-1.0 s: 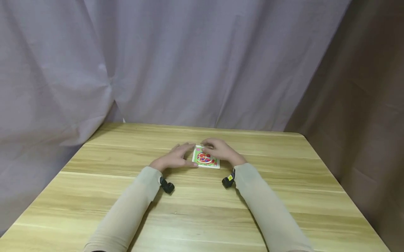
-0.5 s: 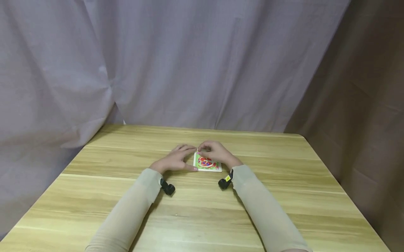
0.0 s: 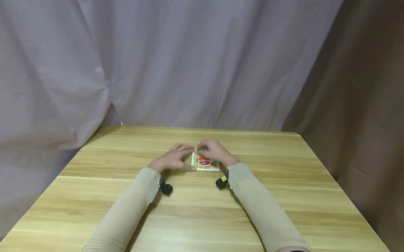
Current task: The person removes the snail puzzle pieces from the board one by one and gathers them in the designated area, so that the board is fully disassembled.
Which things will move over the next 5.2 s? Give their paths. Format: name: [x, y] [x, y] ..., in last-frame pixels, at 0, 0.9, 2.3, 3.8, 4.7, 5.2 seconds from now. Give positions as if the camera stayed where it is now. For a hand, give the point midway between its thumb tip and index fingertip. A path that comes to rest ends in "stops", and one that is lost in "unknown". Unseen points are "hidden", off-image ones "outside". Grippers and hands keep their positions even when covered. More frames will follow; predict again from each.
pale green corner puzzle piece: [198, 152] [198, 152] [204, 150] [222, 153] stops
right hand: [203, 152] [203, 150] [210, 145] [226, 150] stops

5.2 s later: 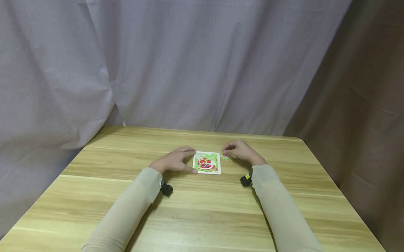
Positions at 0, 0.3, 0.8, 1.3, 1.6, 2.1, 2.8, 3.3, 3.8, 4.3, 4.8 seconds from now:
green and red edge puzzle piece: [207, 155] [207, 155] [207, 155] [207, 155] [206, 156] [205, 156] [205, 156] [206, 154] [213, 150] [219, 151] [232, 151]
right hand: [229, 152] [224, 151] [213, 151] [208, 153] [208, 155] [208, 156] [208, 155] [209, 153] [217, 147] [223, 147] [237, 148]

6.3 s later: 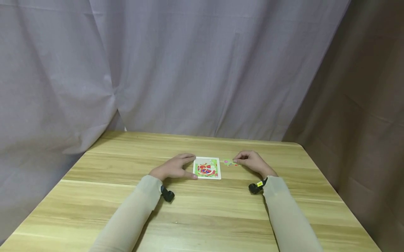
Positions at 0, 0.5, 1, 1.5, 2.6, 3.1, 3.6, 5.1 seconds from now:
green and white corner puzzle piece: [215, 162] [215, 162] [215, 162] [215, 162] [215, 162] [215, 161] [214, 161] [223, 156]
right hand: [240, 160] [239, 161] [239, 160] [235, 152] [217, 162] [217, 161] [217, 161] [230, 153]

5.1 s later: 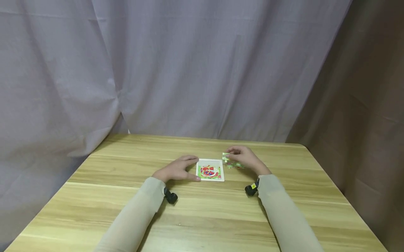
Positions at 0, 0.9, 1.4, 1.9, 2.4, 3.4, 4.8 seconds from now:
green and white corner puzzle piece: [226, 157] [252, 164] [249, 166] stops
right hand: [232, 154] [257, 159] [254, 162] [254, 162] [254, 161] [209, 163] [206, 166]

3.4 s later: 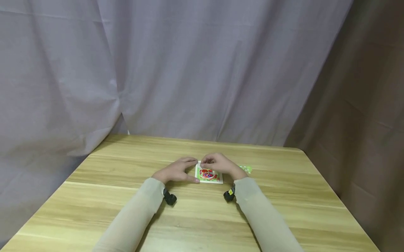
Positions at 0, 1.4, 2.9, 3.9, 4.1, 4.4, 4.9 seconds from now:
green puzzle piece with red patch: [201, 171] [201, 170] [201, 167] [225, 164] [228, 169] [229, 173] [229, 174]
right hand: [208, 164] [205, 168] [204, 165] [228, 162] [233, 167] [233, 171] [234, 174]

